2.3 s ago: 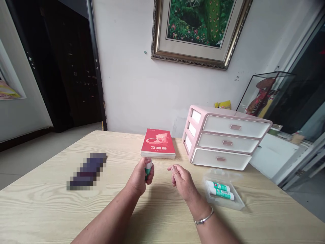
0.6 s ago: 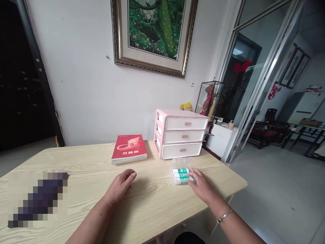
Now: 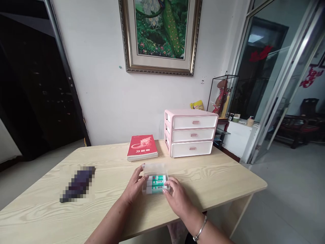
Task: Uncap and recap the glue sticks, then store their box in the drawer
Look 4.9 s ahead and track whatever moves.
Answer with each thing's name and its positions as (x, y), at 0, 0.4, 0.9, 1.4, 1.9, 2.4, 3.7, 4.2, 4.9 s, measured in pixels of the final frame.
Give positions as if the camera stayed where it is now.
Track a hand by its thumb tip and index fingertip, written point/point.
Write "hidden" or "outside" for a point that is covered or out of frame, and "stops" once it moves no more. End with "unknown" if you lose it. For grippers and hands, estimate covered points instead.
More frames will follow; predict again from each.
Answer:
pair of green and white glue sticks: (157, 180) (155, 181) (155, 181) (155, 181) (155, 181) (155, 181) (155, 181) (155, 182) (186, 147)
clear plastic box with lid: (156, 182) (154, 184) (155, 185) (154, 185) (155, 184) (154, 182) (153, 185) (154, 184) (186, 148)
white drawer with pink handle: (192, 149) (192, 149) (192, 149) (192, 149) (192, 149) (192, 149) (192, 149) (201, 161) (204, 164)
left hand: (147, 173)/(146, 165) (145, 185)/(145, 172) (142, 195)/(149, 180) (145, 196)/(149, 180) (146, 193)/(148, 180) (147, 191)/(149, 180) unknown
right hand: (167, 189)/(166, 186) (167, 181)/(163, 167) (166, 195)/(159, 180) (165, 194)/(159, 181) (164, 192)/(159, 181) (164, 189)/(158, 180) (193, 145)/(192, 150) (200, 158)/(199, 162) (204, 161)/(201, 165)

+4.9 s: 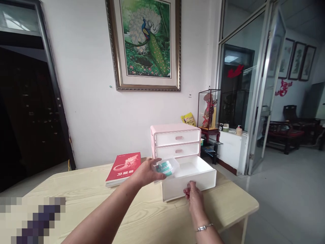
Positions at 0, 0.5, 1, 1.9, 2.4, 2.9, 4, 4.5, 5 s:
clear plastic box with lid: (167, 168) (177, 174) stops
white drawer with pink handle: (190, 184) (191, 183) (191, 183) (179, 167) stops
left hand: (164, 176)/(161, 159) (178, 179)/(176, 168) (170, 172)/(171, 167) (116, 203)/(121, 205) (114, 205)/(120, 206) (114, 202)/(119, 192) (87, 172)/(84, 144) (82, 174)/(77, 145) (93, 181)/(98, 160)
right hand: (189, 180)/(187, 185) (191, 180)/(189, 186) (191, 179)/(189, 185) (177, 162)/(177, 167) (176, 163)/(176, 168) unknown

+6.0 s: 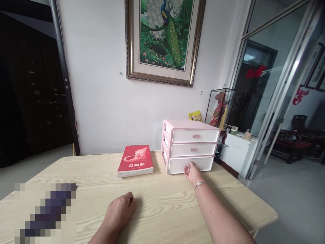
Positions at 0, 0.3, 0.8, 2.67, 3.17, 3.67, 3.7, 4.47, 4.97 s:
green and white glue stick: hidden hidden hidden hidden hidden (163, 212) (163, 212) (140, 235) (140, 235)
pair of green and white glue sticks: hidden hidden hidden hidden hidden (159, 199) (159, 199) (139, 218) (139, 218)
clear plastic box with lid: hidden hidden (185, 171) hidden hidden (165, 200) (164, 201) (142, 223) (142, 223)
white drawer with pink handle: (191, 165) (192, 166) (201, 181) (202, 181) (202, 181) (202, 181) (202, 181) (202, 181) (193, 168)
right hand: (190, 161)/(189, 165) (190, 163)/(190, 167) (200, 177)/(200, 183) unknown

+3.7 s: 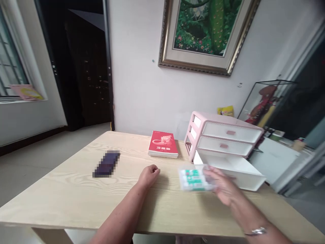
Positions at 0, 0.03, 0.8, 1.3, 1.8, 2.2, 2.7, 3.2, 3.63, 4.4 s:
green and white glue stick: (191, 190) (191, 190) (168, 201) (168, 201) (168, 201) (168, 201) (170, 199) (172, 198) hidden hidden
pair of green and white glue sticks: (188, 180) (188, 180) (168, 189) (168, 189) (168, 189) (168, 189) (170, 189) stops
clear plastic box with lid: (192, 182) (192, 183) (169, 194) (169, 194) (169, 194) (169, 194) (171, 193) (172, 193) (172, 191) (173, 194)
white drawer with pink handle: (233, 178) (233, 178) (229, 178) (220, 164) (219, 162) stops
left hand: (159, 170)/(158, 174) (159, 169)/(158, 174) (161, 171)/(157, 176) (160, 170)/(157, 176) (161, 170)/(158, 175) (164, 179)/(163, 175) (168, 206)/(169, 184) (169, 203)/(168, 184) (169, 203)/(168, 184) (166, 208)/(168, 185)

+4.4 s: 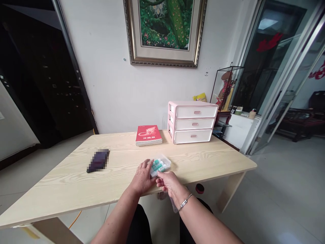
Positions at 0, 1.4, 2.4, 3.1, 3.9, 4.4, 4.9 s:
green and white glue stick: hidden (158, 173) (151, 168) (150, 168) (149, 168) (163, 145) (150, 149)
pair of green and white glue sticks: (157, 164) (154, 166) (150, 162) (150, 162) (149, 162) (165, 142) (151, 145)
clear plastic box with lid: (159, 166) (155, 167) (151, 163) (152, 164) (152, 165) (147, 163) (148, 163)
left hand: (155, 177)/(154, 161) (147, 154)/(149, 157) (142, 146)/(145, 152) (142, 147)/(145, 152) (143, 146)/(144, 152) (139, 146)/(140, 153) (141, 146)/(142, 153)
right hand: (157, 171)/(156, 176) (165, 164)/(162, 162) (155, 164)/(154, 157) unknown

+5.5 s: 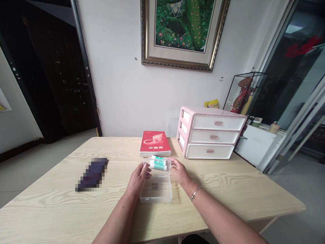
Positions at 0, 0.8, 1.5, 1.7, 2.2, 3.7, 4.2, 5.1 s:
green and white glue stick: (158, 167) (158, 167) (158, 167) (158, 167) (158, 167) (158, 167) (153, 161) (161, 172)
clear plastic box with lid: (156, 186) (160, 197) (170, 193) (197, 181) (208, 177) (211, 174) stops
left hand: (148, 164)/(150, 167) (149, 197)/(151, 185) (146, 192)/(145, 179) (147, 193)/(147, 183) (149, 196)/(149, 190) (150, 169)/(152, 160) (156, 160)/(158, 160) (166, 174)/(162, 179)

